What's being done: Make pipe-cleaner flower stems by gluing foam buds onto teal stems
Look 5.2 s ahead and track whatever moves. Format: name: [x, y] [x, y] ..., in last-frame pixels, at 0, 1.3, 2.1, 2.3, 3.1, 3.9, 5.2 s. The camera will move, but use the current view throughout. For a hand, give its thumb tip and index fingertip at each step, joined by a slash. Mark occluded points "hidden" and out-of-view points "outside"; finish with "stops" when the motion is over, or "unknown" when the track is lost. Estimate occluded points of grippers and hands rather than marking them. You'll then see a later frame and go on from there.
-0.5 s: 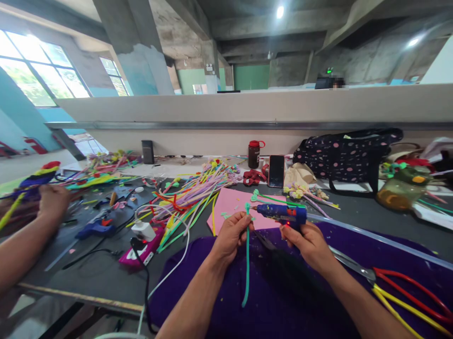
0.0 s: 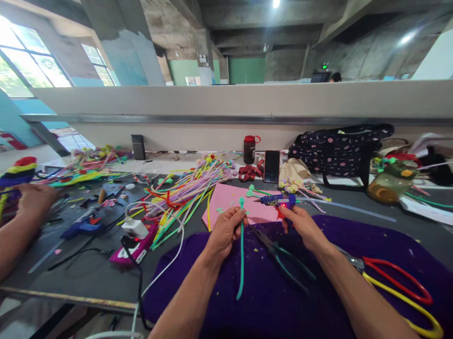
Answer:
teal pipe-cleaner stem with foam bud: [242, 248] [251, 261] [232, 265] [232, 266] [231, 267] [230, 267] [239, 259]
left hand: [246, 210]/[245, 220] [263, 223]/[260, 234] [266, 232]/[270, 242] [266, 235]/[270, 245] [264, 236]/[268, 245] [263, 237]/[267, 247] [259, 223]/[264, 232]
right hand: [281, 207]/[280, 216] [269, 231]/[265, 231] [277, 219]/[277, 223] [277, 222]/[277, 225] [276, 224]/[278, 231] [276, 226]/[277, 234] [276, 218]/[269, 214]

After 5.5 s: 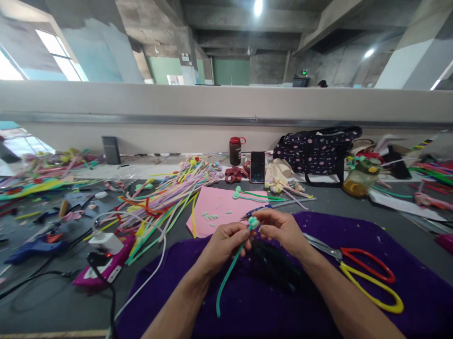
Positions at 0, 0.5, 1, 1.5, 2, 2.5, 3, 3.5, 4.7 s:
teal pipe-cleaner stem with foam bud: [233, 264] [233, 265] [236, 261] [242, 259] [239, 266] [235, 266] [228, 269] [227, 270] [230, 266]
left hand: [250, 231]/[251, 242] [254, 235]/[255, 243] [245, 224]/[251, 232] [247, 225]/[253, 229] [246, 227]/[246, 231] [248, 229]/[247, 232] [250, 232]/[248, 234] [251, 233]/[249, 237] [250, 231]/[248, 232]
right hand: [260, 230]/[253, 216] [258, 231]/[252, 222] [258, 226]/[253, 221] [246, 236]/[244, 242] [246, 243]/[248, 249] [256, 229]/[257, 228] [259, 227]/[257, 227] [259, 228]/[256, 227] [256, 227]/[253, 229]

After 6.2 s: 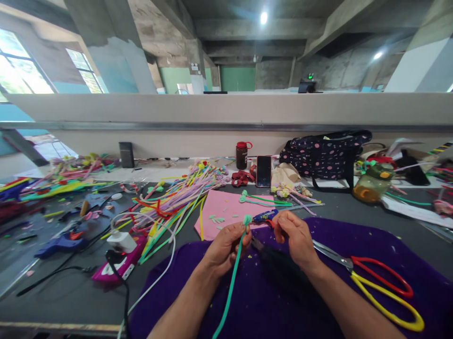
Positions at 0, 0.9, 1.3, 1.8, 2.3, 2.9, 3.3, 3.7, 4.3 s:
teal pipe-cleaner stem with foam bud: [234, 277] [240, 273] [241, 271] [241, 274] [241, 273] [242, 271] [247, 272] [262, 275] [278, 270]
left hand: [247, 228]/[247, 240] [256, 234]/[253, 238] [255, 232]/[250, 238] [257, 235]/[253, 237] [259, 235]/[255, 238] [254, 230]/[250, 237] [255, 232]/[251, 236] [256, 234]/[252, 238] [255, 233]/[254, 226]
right hand: [279, 219]/[279, 231] [267, 229]/[269, 233] [274, 221]/[275, 239] [261, 233]/[260, 239] [262, 233]/[261, 237] [268, 227]/[268, 236] [252, 242]/[254, 247] [257, 238]/[258, 245] [259, 231]/[258, 240]

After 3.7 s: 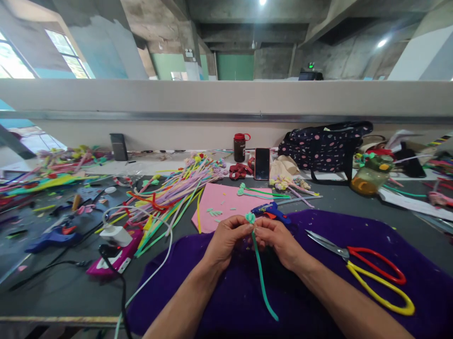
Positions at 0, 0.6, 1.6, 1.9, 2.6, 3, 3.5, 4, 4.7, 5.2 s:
teal pipe-cleaner stem with foam bud: [260, 267] [276, 262] [277, 262] [277, 260] [271, 259] [270, 256] [266, 246] [264, 248] [271, 240] [271, 231]
left hand: [253, 227]/[250, 231] [253, 226]/[252, 219] [255, 233]/[252, 220] [258, 237]/[255, 221] [251, 224]/[250, 226] [254, 226]/[255, 227] [250, 222]/[251, 224] [250, 223]/[252, 223] [251, 221]/[248, 228] [238, 211]/[243, 226]
right hand: [255, 231]/[256, 238] [257, 224]/[256, 233] [257, 228]/[254, 236] [259, 223]/[257, 232] [254, 228]/[254, 238] [254, 227]/[254, 241] [253, 228]/[250, 237] [253, 231]/[252, 240] [263, 219]/[258, 227] [265, 216]/[261, 223]

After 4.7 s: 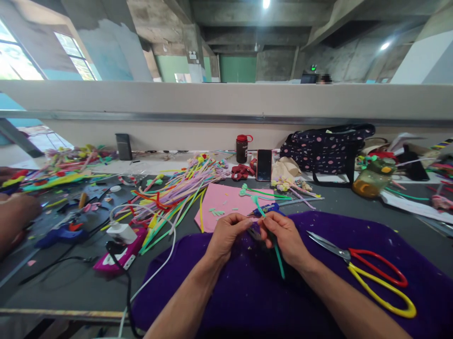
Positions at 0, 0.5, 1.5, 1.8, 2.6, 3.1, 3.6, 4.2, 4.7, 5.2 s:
teal pipe-cleaner stem with foam bud: [273, 239] [273, 231] [259, 247] [258, 248] [224, 257] [225, 262] [224, 263] [240, 258] [235, 254] [236, 254]
left hand: [253, 221]/[250, 228] [241, 211]/[245, 225] [257, 230]/[258, 233] [257, 230]/[260, 233] [254, 227]/[254, 233] [256, 230]/[260, 237] [258, 232]/[260, 239] [257, 227]/[259, 233] [251, 219]/[250, 224] [253, 222]/[253, 227]
right hand: [265, 219]/[260, 226] [267, 216]/[263, 223] [266, 225]/[263, 216] [264, 226]/[261, 218] [274, 217]/[264, 205] [268, 221]/[259, 213] [268, 224]/[261, 218] [273, 213]/[266, 213] [272, 215]/[273, 226] [265, 221]/[263, 217]

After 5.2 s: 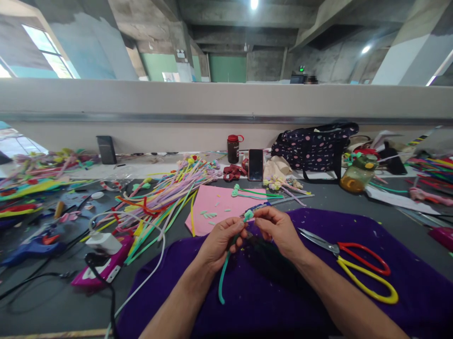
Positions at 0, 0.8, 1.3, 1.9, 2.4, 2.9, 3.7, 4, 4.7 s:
teal pipe-cleaner stem with foam bud: [228, 257] [225, 260] [222, 268] [232, 258] [244, 264] [238, 266] [237, 268] [236, 267] [255, 229]
left hand: [245, 224]/[244, 229] [247, 225]/[245, 230] [248, 226]/[246, 231] [238, 223]/[233, 227] [243, 226]/[239, 229] [246, 230]/[247, 231] [249, 232]/[251, 233] [251, 234]/[252, 235] [252, 234]/[252, 241]
right hand: [257, 222]/[254, 217] [256, 222]/[256, 223] [255, 222]/[256, 225] [250, 229]/[247, 230] [237, 248]/[236, 256] [256, 223]/[254, 221] [255, 227]/[252, 223] [255, 227]/[251, 222] [260, 230]/[255, 217]

